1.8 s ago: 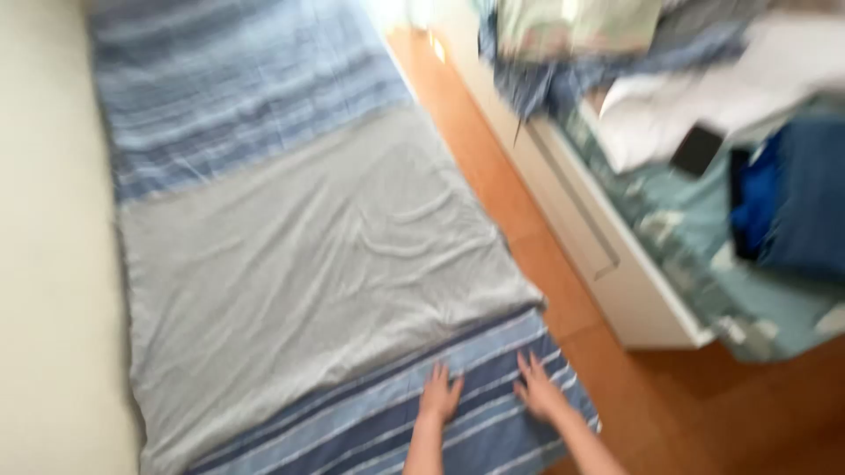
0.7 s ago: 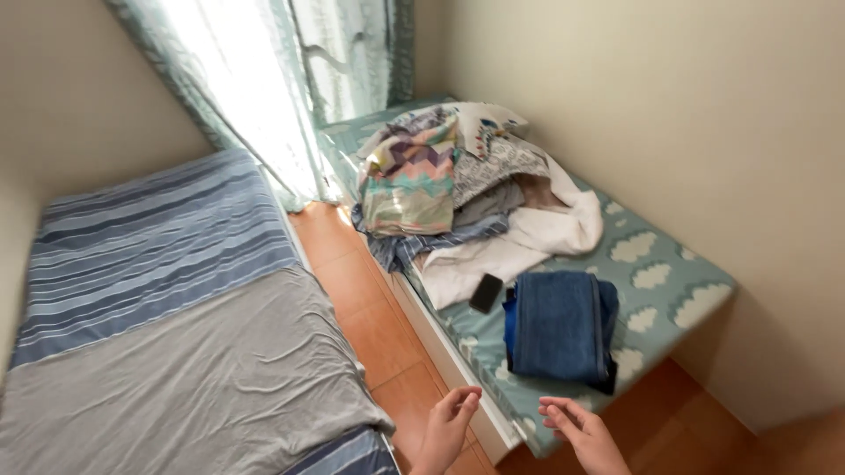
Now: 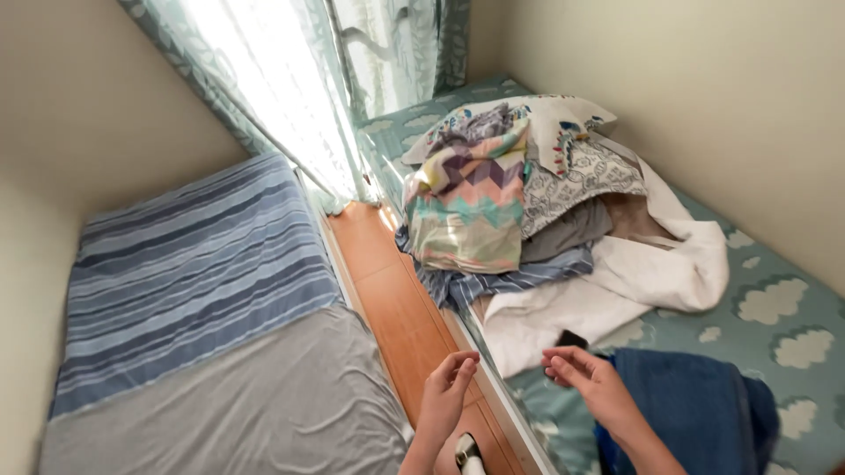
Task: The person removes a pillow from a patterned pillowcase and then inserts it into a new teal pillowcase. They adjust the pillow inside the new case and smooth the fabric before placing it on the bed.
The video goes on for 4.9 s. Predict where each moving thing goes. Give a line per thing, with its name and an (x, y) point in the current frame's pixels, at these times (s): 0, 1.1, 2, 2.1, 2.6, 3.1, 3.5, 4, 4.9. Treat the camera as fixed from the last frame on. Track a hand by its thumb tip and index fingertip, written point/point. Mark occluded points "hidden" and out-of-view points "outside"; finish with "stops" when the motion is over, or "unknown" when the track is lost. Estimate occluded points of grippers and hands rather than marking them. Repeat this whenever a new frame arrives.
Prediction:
white quilted pillowcase with colorful pattern: (548, 123) (548, 123) (493, 61) (496, 29) (500, 69) (523, 71) (518, 66) (515, 70) (494, 65)
left hand: (470, 360)/(476, 356) (460, 176)/(465, 181) (469, 122)/(468, 107) (471, 105)/(461, 77) (455, 57)/(452, 50) (478, 83)/(473, 70) (474, 72)/(473, 53) (474, 113)/(481, 82) (451, 80)/(463, 56)
right hand: (558, 359)/(546, 352) (546, 198)/(562, 204) (537, 87)/(539, 86) (513, 72)/(512, 73) (447, 104)/(460, 86) (489, 125)/(502, 102) (507, 122)/(514, 105) (485, 130)/(491, 126) (477, 113)/(478, 97)

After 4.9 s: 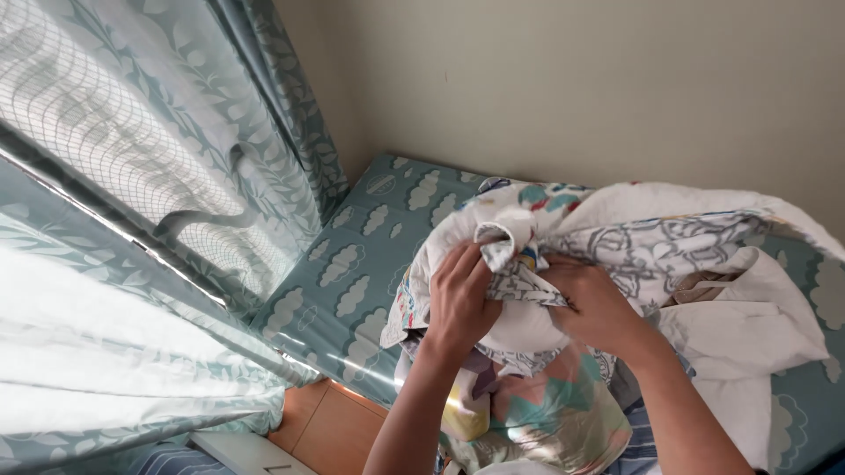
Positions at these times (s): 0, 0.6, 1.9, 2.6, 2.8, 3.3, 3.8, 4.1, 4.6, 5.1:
white pillow: (523, 326) (514, 347) (402, 342) (481, 344) (467, 352) (407, 393) (420, 333) (444, 318) (596, 213) (553, 236)
white quilted pillowcase with colorful pattern: (581, 237) (569, 248) (477, 261) (462, 277) (455, 281) (456, 286) (528, 249) (495, 238) (609, 361) (547, 358)
left hand: (489, 288)/(500, 245) (484, 313)/(483, 310) (507, 339)/(458, 302) (492, 383)/(486, 358) (474, 392)/(465, 365) (503, 368)/(474, 350) (403, 385)/(380, 365) (435, 338)/(422, 305) (556, 289)/(518, 232) (500, 319)/(486, 311)
right hand: (555, 307)/(533, 277) (566, 288)/(630, 246) (486, 314)/(479, 297) (530, 255)/(530, 247) (517, 272)/(518, 262) (498, 296)/(493, 293) (570, 229)/(554, 224) (595, 254)/(592, 235) (692, 232)/(724, 212) (621, 255)/(640, 237)

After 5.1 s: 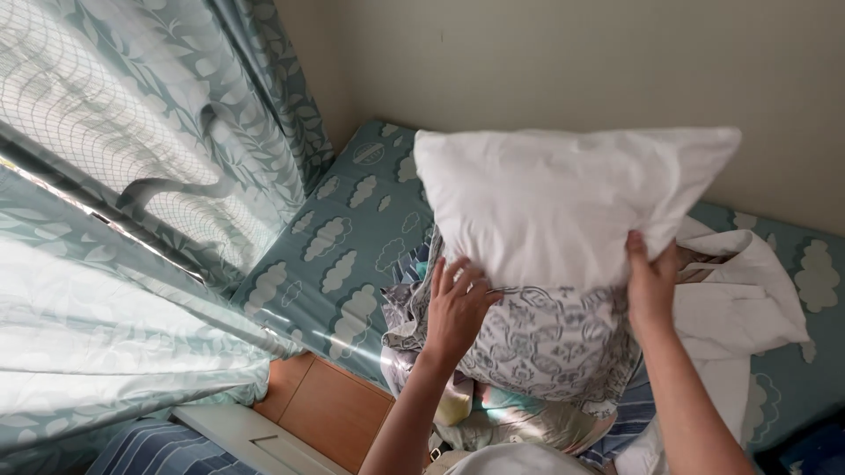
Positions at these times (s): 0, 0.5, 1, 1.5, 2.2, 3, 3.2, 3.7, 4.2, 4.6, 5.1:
white pillow: (561, 211) (563, 211) (592, 224) (602, 211) (646, 235) (654, 259) (651, 256) (551, 230) (485, 239) (458, 221) (417, 304)
white quilted pillowcase with colorful pattern: (548, 336) (523, 345) (515, 343) (515, 328) (531, 354) (536, 372) (535, 370) (526, 360) (517, 365) (531, 363) (587, 279)
left hand: (502, 297)/(488, 289) (499, 325)/(488, 325) (486, 248)/(457, 224) (481, 251)/(478, 237) (495, 275)/(505, 282) (537, 328)/(498, 260) (547, 308)/(528, 266) (473, 288)/(461, 269) (422, 282)/(403, 273) (429, 283)/(380, 276) (523, 325)/(514, 280)
right hand: (634, 233)/(653, 214) (540, 333)/(540, 325) (553, 350)/(549, 340) (539, 335)/(543, 312) (544, 258)/(590, 188) (571, 290)/(599, 248) (533, 300)/(557, 256) (605, 299)/(615, 283) (586, 321)/(601, 302) (591, 309)/(591, 291) (529, 294)/(513, 281)

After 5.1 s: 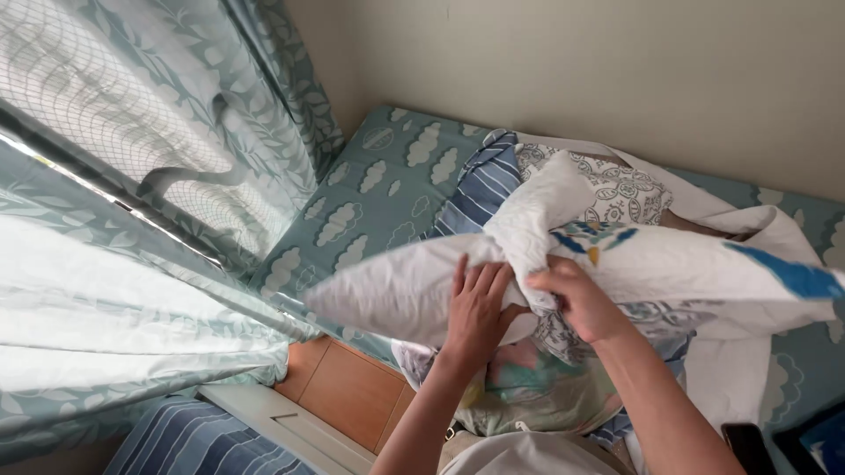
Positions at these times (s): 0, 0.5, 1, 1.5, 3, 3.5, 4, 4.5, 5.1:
white pillow: (422, 290) (435, 292) (470, 286) (445, 283) (360, 311) (289, 248) (301, 209) (357, 227) (431, 254)
white quilted pillowcase with colorful pattern: (594, 264) (588, 244) (594, 216) (562, 228) (489, 225) (482, 218) (422, 170) stops
left hand: (529, 310)/(519, 265) (518, 295)/(522, 274) (483, 308)/(492, 284) (399, 299)/(401, 281) (389, 294)/(361, 278) (217, 227)/(225, 233) (186, 196)/(208, 203) (269, 197)/(280, 205) (492, 265)/(487, 226)
right hand: (535, 280)/(519, 267) (581, 302)/(610, 264) (645, 239)/(668, 226) (584, 237)/(573, 229) (470, 269)/(477, 239) (451, 156)/(461, 139) (440, 158)/(435, 154) (505, 222)/(488, 217) (530, 366)/(527, 363)

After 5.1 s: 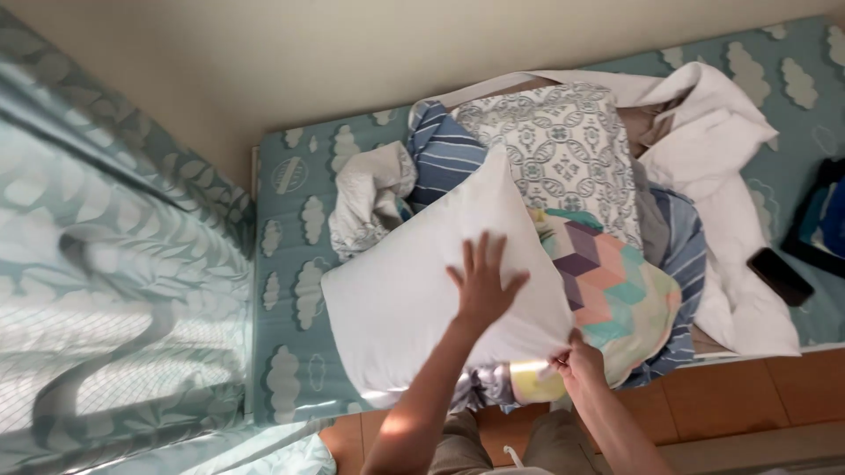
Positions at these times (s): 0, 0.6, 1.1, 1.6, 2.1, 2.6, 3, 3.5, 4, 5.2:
white pillow: (442, 290) outside stops
teal pillowcase: (574, 220) (548, 229) (594, 210) (786, 217) hidden outside outside outside outside outside
left hand: (522, 273)/(492, 234) (572, 307)/(560, 286) (600, 293)/(565, 264) (664, 266)/(658, 201) outside outside outside/(717, 445) outside outside outside
right hand: (571, 332)/(564, 329) (569, 243)/(569, 228) (608, 187)/(601, 187) outside unknown

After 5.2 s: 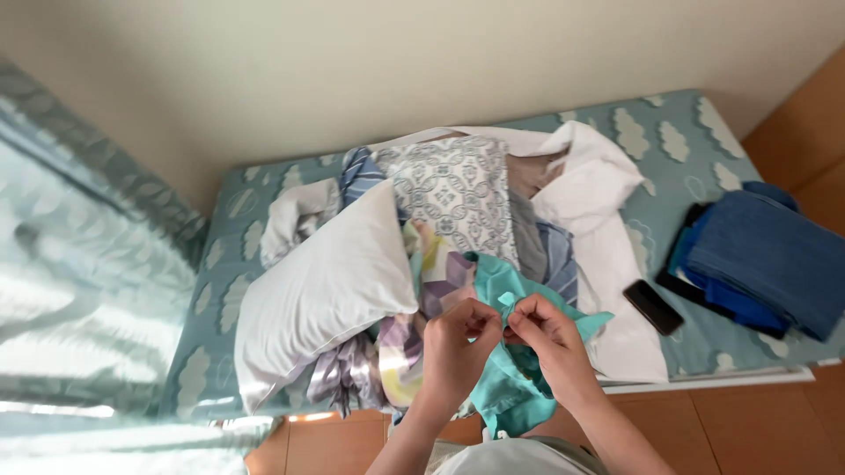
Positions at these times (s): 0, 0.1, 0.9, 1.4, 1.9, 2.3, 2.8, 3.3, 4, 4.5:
white pillow: (327, 290) (327, 290) (327, 290) (327, 290) (327, 290) (327, 290) (327, 290) (327, 290) (327, 290) (302, 270)
teal pillowcase: (518, 350) (518, 349) (460, 320) (502, 293) (471, 312) (456, 309) (482, 317) (481, 320) (424, 375) (199, 408)
left hand: (496, 320)/(494, 318) (492, 319)/(491, 321) (359, 273)/(372, 272) (501, 331)/(445, 285) (446, 276)/(457, 275) (348, 296)/(360, 295) (428, 297)/(417, 266) (416, 318)/(416, 278) (347, 350)/(353, 344) (75, 424)/(100, 420)
right hand: (517, 315)/(513, 322) (512, 315)/(510, 320) (520, 292)/(519, 282) (536, 225)/(530, 218) (475, 313)/(478, 262) (526, 278)/(531, 244) (503, 285)/(475, 247) (516, 257)/(504, 246) (440, 294)/(443, 271) (428, 244)/(431, 246)

